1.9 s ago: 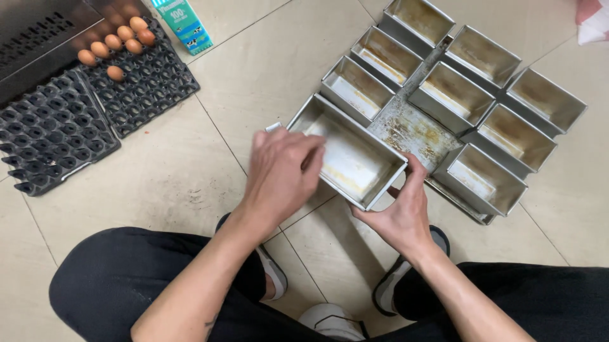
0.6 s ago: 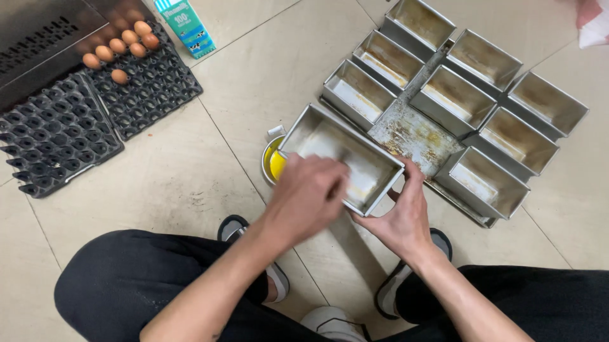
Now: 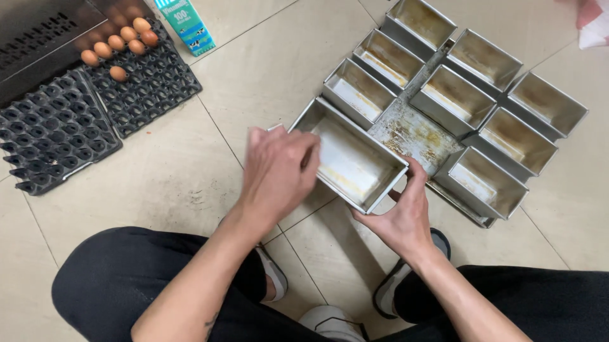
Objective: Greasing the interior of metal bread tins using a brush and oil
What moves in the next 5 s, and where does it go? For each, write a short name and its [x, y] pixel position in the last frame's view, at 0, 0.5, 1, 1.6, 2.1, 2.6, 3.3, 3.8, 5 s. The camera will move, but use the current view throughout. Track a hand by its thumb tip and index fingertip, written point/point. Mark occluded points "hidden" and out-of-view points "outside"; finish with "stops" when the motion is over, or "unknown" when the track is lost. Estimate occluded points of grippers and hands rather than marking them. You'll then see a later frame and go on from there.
rectangular metal bread tin: [348, 155] [341, 156] [344, 156] [345, 158] [344, 164] [351, 180] [353, 184] [347, 196] [350, 180]
wooden-handled pastry brush: [307, 157] [338, 168] [351, 192] [307, 167] [343, 191] [326, 172] [336, 184] [334, 181] [324, 191]
left hand: [325, 156]/[331, 155] [342, 173]/[343, 171] [358, 186]/[365, 184] [321, 165]/[323, 164] [353, 185]/[361, 183] [335, 170]/[334, 171] [343, 177]/[344, 183] [336, 179]/[335, 186] [326, 196]/[324, 194]
right hand: [356, 208]/[405, 159] [352, 209]/[401, 162] [352, 210]/[403, 162] [355, 211]/[401, 158] [355, 214]/[401, 161] [357, 224]/[399, 159] [363, 231]/[403, 161] [363, 239]/[386, 163] [379, 225]/[379, 157]

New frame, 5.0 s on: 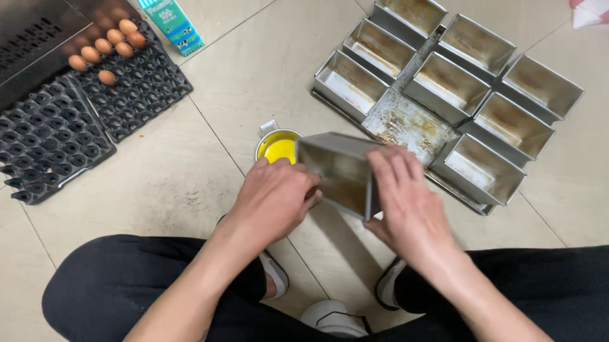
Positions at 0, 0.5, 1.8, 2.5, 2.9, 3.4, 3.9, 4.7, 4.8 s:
rectangular metal bread tin: [341, 175] [337, 175] [347, 171] [381, 120] [394, 98] [408, 89] [422, 81] [396, 89] [400, 91]
wooden-handled pastry brush: [314, 188] [322, 180] [293, 148] [345, 130] [442, 202] [434, 159] [475, 212] [427, 169] [446, 207]
left hand: [316, 193]/[315, 191] [324, 179]/[320, 184] [309, 130]/[314, 134] [322, 139]/[334, 123] [449, 227]/[461, 192] [423, 199]/[450, 170] [456, 254]/[481, 237] [436, 180]/[435, 168] [452, 196]/[445, 192]
right hand: [372, 219]/[368, 150] [364, 222]/[374, 146] [361, 216]/[404, 143] [386, 179]/[445, 134] [398, 153]/[463, 149] [429, 163]/[474, 147] [458, 168]/[483, 136] [410, 145]/[487, 150] [415, 147]/[483, 147]

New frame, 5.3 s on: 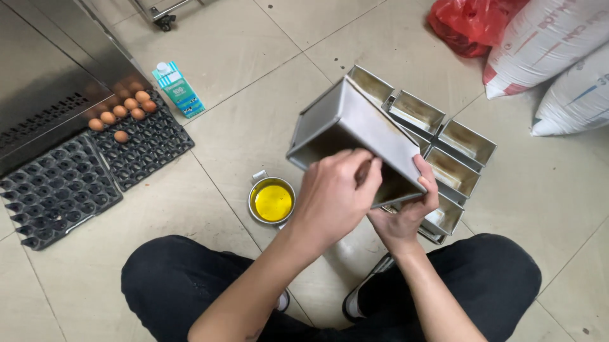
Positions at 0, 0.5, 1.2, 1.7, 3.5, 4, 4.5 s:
rectangular metal bread tin: [355, 141] [359, 140] [319, 194] [336, 147] hidden hidden [392, 182]
wooden-handled pastry brush: [364, 172] [372, 203] [325, 198] [340, 166] hidden hidden [365, 170]
white lidded plastic bucket: hidden hidden hidden hidden [214, 95] [211, 81] [216, 82]
left hand: [381, 173]/[379, 174] [375, 208]/[380, 199] [329, 232]/[333, 215] [127, 324]/[135, 309] [191, 104]/[186, 118] [177, 94]/[189, 108] [317, 142]/[320, 123]
right hand: [362, 183]/[419, 178] [367, 184]/[418, 154] [349, 227]/[366, 174] [358, 190]/[385, 133] unknown

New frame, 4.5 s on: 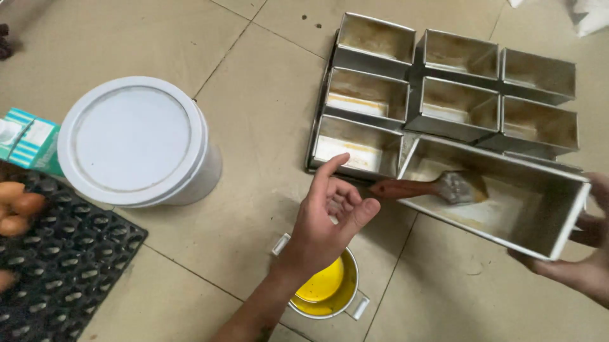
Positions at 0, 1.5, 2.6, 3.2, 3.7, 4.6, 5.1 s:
rectangular metal bread tin: [490, 198] [396, 276] [403, 244] [400, 245] [396, 245] [386, 262] [391, 263]
wooden-handled pastry brush: [430, 188] [261, 254] [262, 225] [267, 226] [259, 247] [417, 316] outside
left hand: [373, 208]/[347, 156] [269, 255]/[271, 246] [265, 220]/[261, 222] [270, 221]/[268, 221] [263, 250]/[264, 238] [411, 329]/[422, 319] outside
right hand: [520, 267]/[552, 177] [429, 324]/[453, 252] [420, 298]/[460, 236] [421, 297]/[454, 235] [419, 298]/[452, 234] [410, 305]/[442, 253] [420, 305]/[454, 264]

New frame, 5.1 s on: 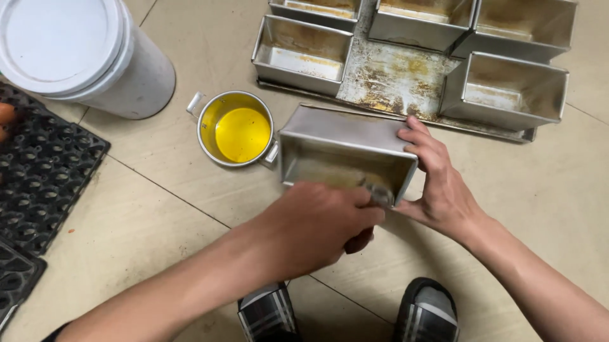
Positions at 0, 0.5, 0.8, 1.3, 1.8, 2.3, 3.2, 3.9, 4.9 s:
rectangular metal bread tin: [347, 155] [347, 152] [346, 151] [352, 149] [352, 149] [348, 150] [377, 139] [373, 150] [349, 158]
wooden-handled pastry brush: [369, 209] [370, 188] [367, 189] [370, 195] [378, 224] [363, 209] [223, 118] [213, 113] [341, 208]
left hand: [356, 230]/[354, 237] [363, 192]/[359, 196] [361, 191]/[357, 196] [365, 203]/[374, 201] [365, 234]/[386, 232] [357, 224]/[360, 222] [218, 113]/[226, 109] [210, 104]/[216, 107] [333, 223]/[345, 217]
right hand: [379, 200]/[405, 146] [377, 208]/[411, 148] [379, 205]/[411, 148] [381, 197]/[414, 142] [382, 200]/[414, 139] [377, 200]/[414, 142] [410, 187]/[436, 118] [407, 200]/[427, 123] [388, 197]/[400, 147]

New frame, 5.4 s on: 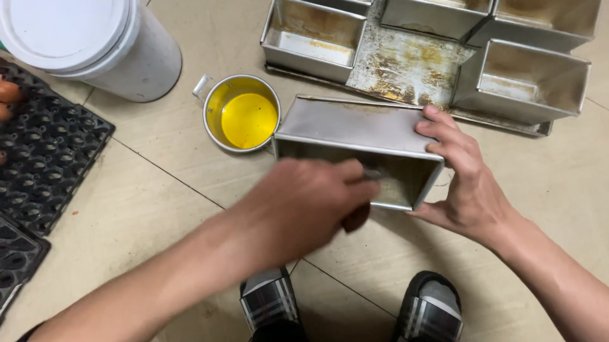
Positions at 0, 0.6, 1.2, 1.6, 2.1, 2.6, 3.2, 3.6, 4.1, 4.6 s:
rectangular metal bread tin: [359, 152] [370, 146] [363, 150] [362, 152] [367, 142] [362, 144] [362, 139] [354, 138] [379, 132] [362, 173]
wooden-handled pastry brush: [363, 197] [329, 187] [329, 201] [334, 182] [331, 202] [318, 178] [327, 180] [371, 191] [376, 221] [227, 109]
left hand: [350, 207]/[358, 209] [327, 199]/[331, 195] [315, 209]/[308, 217] [328, 190]/[330, 185] [328, 219]/[322, 218] [324, 171]/[315, 172] [320, 163]/[315, 166] [356, 196]/[362, 188] [372, 251]/[382, 247] [224, 104]/[226, 107]
right hand: [393, 207]/[427, 146] [405, 195]/[439, 139] [399, 189]/[426, 139] [395, 192]/[424, 139] [405, 181]/[434, 136] [397, 189]/[433, 140] [391, 183]/[432, 140] [385, 184]/[432, 144] [394, 177]/[446, 112] [398, 208]/[418, 144]

